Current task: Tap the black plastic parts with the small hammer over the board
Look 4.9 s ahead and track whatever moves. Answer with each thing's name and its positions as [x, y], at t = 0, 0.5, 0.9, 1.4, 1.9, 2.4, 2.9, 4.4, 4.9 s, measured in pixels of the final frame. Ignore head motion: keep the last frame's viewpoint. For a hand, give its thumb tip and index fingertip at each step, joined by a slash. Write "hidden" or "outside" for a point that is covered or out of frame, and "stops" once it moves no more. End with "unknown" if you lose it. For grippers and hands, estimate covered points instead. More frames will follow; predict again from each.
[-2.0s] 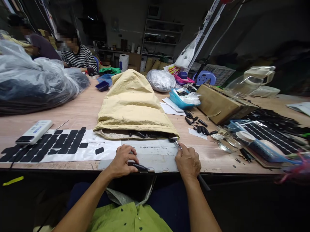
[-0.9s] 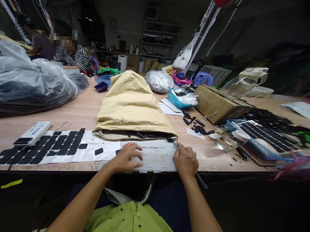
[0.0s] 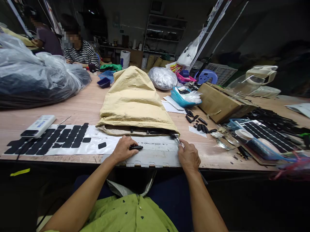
small hammer: [181, 146] [146, 152] [146, 152] [165, 147] [170, 149] [170, 149] [178, 158] stops
left hand: [137, 151]/[138, 147] [136, 151]/[137, 148] [136, 151]/[137, 148] [137, 149]/[137, 148] [137, 145]/[137, 148] [137, 152]/[138, 147] [137, 150]/[139, 147] [133, 179]/[137, 176] [135, 130]/[130, 133]
right hand: [181, 146]/[180, 141] [149, 157]/[145, 149] [150, 156]/[145, 148] [167, 151]/[164, 143] [171, 150]/[169, 144] [168, 149]/[168, 143] [143, 151]/[143, 147] [150, 156]/[146, 142] [148, 153]/[144, 144]

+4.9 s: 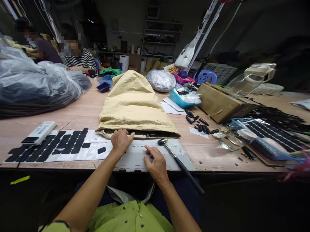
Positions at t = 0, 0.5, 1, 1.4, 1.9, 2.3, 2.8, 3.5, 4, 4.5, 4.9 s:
small hammer: [178, 162] [178, 162] [174, 156] [161, 153] [143, 158] [148, 159] [166, 150] [164, 152] stops
black plastic part: hidden [131, 138] [138, 152] [137, 151] [135, 151] [137, 151] [130, 137] [136, 156] hidden hidden hidden
left hand: [134, 133]/[129, 136] [132, 140]/[130, 138] [137, 155]/[138, 150] [138, 154]/[138, 150] [138, 153]/[139, 152] [138, 154]/[139, 151] [130, 136]/[131, 141] [139, 154]/[140, 161] [142, 156]/[138, 161] [133, 122]/[132, 122] [139, 127]/[135, 127]
right hand: [147, 156]/[144, 147] [147, 155]/[144, 146] [171, 155]/[173, 149] [164, 158]/[161, 152] [151, 169]/[143, 156] [153, 169]/[148, 156] [171, 154]/[167, 148] [168, 155]/[165, 148] stops

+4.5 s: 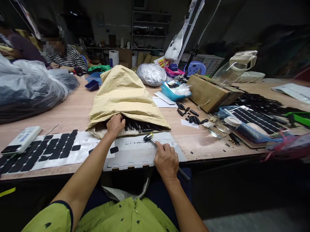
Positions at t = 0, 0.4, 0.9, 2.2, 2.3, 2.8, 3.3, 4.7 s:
small hammer: [156, 146] [156, 147] [156, 148] [140, 154] [144, 152] [155, 146] stops
black plastic part: hidden hidden [131, 148] [129, 149] [130, 149] [129, 145] [131, 169] hidden
left hand: [124, 120]/[123, 120] [131, 124]/[127, 125] [129, 152]/[130, 149] [129, 152]/[130, 149] [130, 151]/[130, 149] [127, 143]/[126, 152] [132, 172]/[131, 170] [126, 153]/[128, 149]
right hand: [160, 149]/[157, 142] [160, 149]/[157, 142] [155, 148]/[156, 143] [145, 160]/[139, 149] [147, 157]/[143, 146] [159, 148]/[153, 141] stops

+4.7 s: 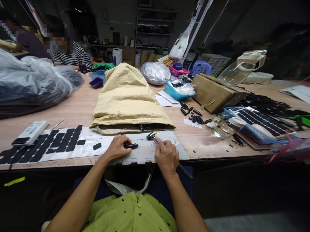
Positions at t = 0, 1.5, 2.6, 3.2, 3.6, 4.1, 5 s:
small hammer: [159, 144] [154, 144] [160, 145] [160, 144] [160, 145] [139, 149] [151, 144]
black plastic part: hidden hidden hidden [137, 125] [128, 146] stops
left hand: [129, 149]/[131, 145] [132, 147]/[133, 145] [138, 143]/[139, 144] [139, 127]/[137, 126] [130, 149]/[129, 145] stops
right hand: [160, 145]/[156, 138] [157, 148]/[153, 140] [162, 145]/[158, 139] [162, 145]/[158, 139] [160, 144]/[159, 138] [144, 151]/[138, 144] [153, 146]/[149, 139]

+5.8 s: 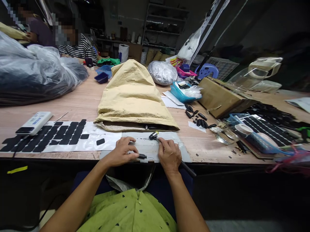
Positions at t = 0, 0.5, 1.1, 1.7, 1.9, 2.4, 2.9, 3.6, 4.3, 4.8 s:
small hammer: [161, 143] [161, 143] [161, 143] [161, 143] [161, 143] [143, 145] [146, 144] [160, 142] stops
black plastic part: hidden hidden hidden [139, 128] [134, 142] [133, 142] [134, 141] [134, 137] hidden hidden
left hand: [139, 156]/[138, 156] [144, 155]/[140, 155] [140, 117]/[137, 118] [139, 131]/[139, 129] [134, 143]/[135, 140] [136, 145]/[135, 142] [135, 145]/[137, 141] [132, 133]/[132, 143] [135, 179]/[136, 170] [134, 117]/[136, 110]
right hand: [162, 144]/[160, 139] [162, 143]/[160, 138] [163, 144]/[160, 138] [162, 143]/[160, 138] [162, 143]/[160, 138] [147, 148]/[142, 141] [149, 148]/[144, 140] [162, 142]/[158, 138] stops

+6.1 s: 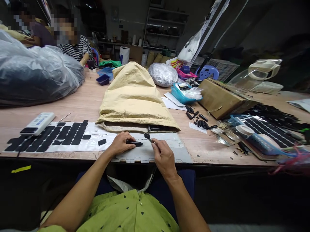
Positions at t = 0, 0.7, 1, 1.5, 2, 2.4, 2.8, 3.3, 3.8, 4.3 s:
small hammer: [153, 143] [147, 146] [156, 144] [163, 145] [163, 145] [162, 144] [162, 144] [163, 144] [155, 145] [146, 149]
left hand: [135, 146]/[135, 142] [134, 145]/[136, 142] [134, 146]/[135, 142] [135, 145]/[135, 143] [139, 177]/[137, 172] [129, 117]/[130, 111] [135, 119]/[131, 119] [138, 141]/[137, 139] [137, 147]/[139, 144] [137, 148]/[138, 145]
right hand: [155, 144]/[151, 139] [150, 148]/[145, 141] [158, 145]/[154, 139] [163, 143]/[161, 140] [163, 143]/[161, 140] [163, 143]/[161, 139] [163, 143]/[161, 140] [162, 143]/[161, 139] [157, 146]/[153, 142] [150, 150]/[144, 143]

